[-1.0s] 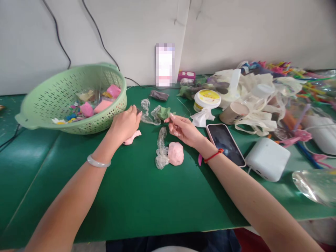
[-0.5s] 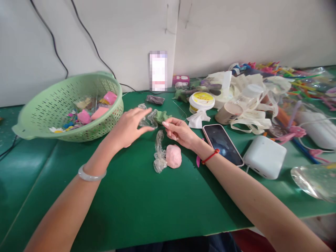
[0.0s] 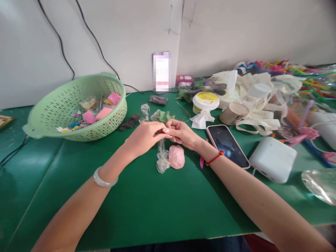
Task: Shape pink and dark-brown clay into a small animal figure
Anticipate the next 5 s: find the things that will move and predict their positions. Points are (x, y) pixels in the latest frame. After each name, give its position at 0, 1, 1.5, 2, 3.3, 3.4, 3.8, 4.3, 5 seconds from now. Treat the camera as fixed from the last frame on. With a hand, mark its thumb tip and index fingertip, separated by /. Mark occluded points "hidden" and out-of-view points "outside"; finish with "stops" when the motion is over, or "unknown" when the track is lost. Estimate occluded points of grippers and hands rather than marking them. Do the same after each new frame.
large rounded pink clay lump: (176, 157) (176, 157) (176, 157) (176, 157) (182, 147) stops
small dark-brown clay piece: hidden (162, 122) (161, 127) (177, 117) (185, 136) (185, 136) (183, 138) (187, 134) (182, 138)
left hand: (167, 135)/(165, 137) (162, 116)/(164, 125) (166, 116)/(166, 131) (184, 149)/(169, 147) (187, 149)/(182, 135) (187, 150)/(183, 135) (187, 148)/(182, 135) (184, 142)/(183, 136) (187, 147)/(182, 137)
right hand: (163, 129)/(170, 130) (168, 118)/(165, 122) (164, 128)/(161, 125) (178, 112)/(181, 118) (185, 131)/(191, 138) (185, 132)/(192, 139) (183, 134)/(189, 140) (188, 130)/(191, 135) (182, 134)/(190, 140)

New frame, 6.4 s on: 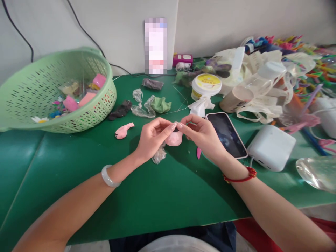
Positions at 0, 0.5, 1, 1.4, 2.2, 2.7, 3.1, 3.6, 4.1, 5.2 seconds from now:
large rounded pink clay lump: (174, 138) (174, 138) (174, 138) (174, 138) (171, 123) (174, 121) (175, 124) (174, 125) (175, 126) (177, 124)
small dark-brown clay piece: (176, 129) (176, 127) (173, 129) (175, 127) (166, 115) (166, 119) (168, 125) (168, 126) (169, 129) (171, 123)
left hand: (179, 123)/(175, 128) (176, 125)/(171, 120) (173, 124)/(171, 122) (172, 127)/(176, 127) (172, 121)/(163, 107) (178, 126)/(167, 119) (172, 117)/(168, 129) (170, 117)/(166, 133) stops
right hand: (174, 125)/(181, 127) (177, 119)/(181, 129) (174, 123)/(180, 129) (176, 120)/(180, 127) (168, 133)/(173, 122) (180, 116)/(181, 125) (180, 114)/(182, 126) (180, 113)/(181, 126) (180, 115)/(180, 126) (183, 112)/(182, 125)

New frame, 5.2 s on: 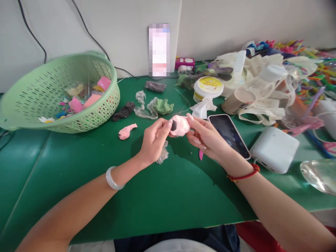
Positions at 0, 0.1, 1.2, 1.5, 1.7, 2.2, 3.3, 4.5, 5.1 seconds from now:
left hand: (174, 122)/(170, 135) (176, 123)/(172, 134) (173, 125)/(175, 138) (176, 125)/(175, 138) (174, 125)/(174, 139) (174, 126)/(172, 142) (173, 125)/(175, 141) (171, 122)/(171, 139) (179, 126)/(172, 138)

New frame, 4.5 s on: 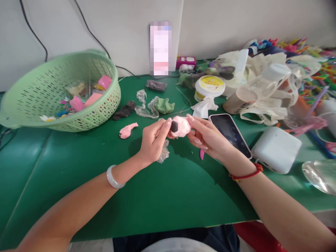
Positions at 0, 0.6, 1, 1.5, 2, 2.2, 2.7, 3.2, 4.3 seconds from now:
left hand: (172, 121)/(172, 139) (180, 125)/(173, 137) (175, 122)/(171, 139) (174, 122)/(169, 138) (172, 122)/(168, 138) (170, 120)/(169, 136) (173, 122)/(171, 133) (168, 124)/(173, 131) (172, 129)/(176, 132)

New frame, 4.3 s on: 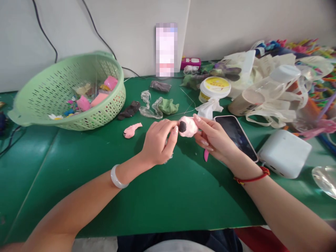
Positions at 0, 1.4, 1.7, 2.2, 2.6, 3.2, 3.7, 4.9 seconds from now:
large rounded pink clay lump: (188, 127) (189, 128) (189, 127) (190, 128) (189, 130) (191, 129) (192, 126) (189, 135)
small dark-brown clay piece: (182, 127) (180, 131) (180, 130) (183, 130) (183, 132) (185, 130) (187, 125) (182, 140)
left hand: (177, 129)/(181, 132) (189, 134)/(178, 140) (187, 135)/(178, 141) (186, 138)/(182, 138) (183, 124)/(179, 134) (182, 121)/(182, 138) (179, 130)/(181, 143) (187, 125)/(178, 140)
right hand: (192, 116)/(194, 130) (189, 119)/(193, 129) (185, 123)/(193, 128) (188, 119)/(193, 127) (189, 120)/(192, 128) (191, 117)/(191, 129) (192, 114)/(193, 126) (187, 124)/(186, 131)

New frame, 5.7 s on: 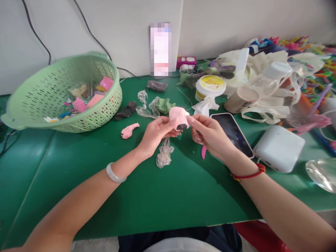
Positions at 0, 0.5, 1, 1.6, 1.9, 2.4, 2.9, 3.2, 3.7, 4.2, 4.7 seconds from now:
left hand: (181, 120)/(176, 124) (179, 119)/(174, 122) (179, 119)/(175, 123) (179, 119)/(175, 123) (180, 121)/(175, 123) (185, 126)/(178, 124) (182, 124)/(176, 122) (181, 125)/(176, 123) (181, 126)/(177, 123) (185, 130)/(178, 123) (185, 131)/(178, 122)
right hand: (187, 116)/(190, 126) (180, 128)/(182, 127) (181, 127)/(182, 127) (180, 128)/(182, 127) (181, 129)/(183, 127) (185, 120)/(186, 129) (184, 126)/(184, 125) stops

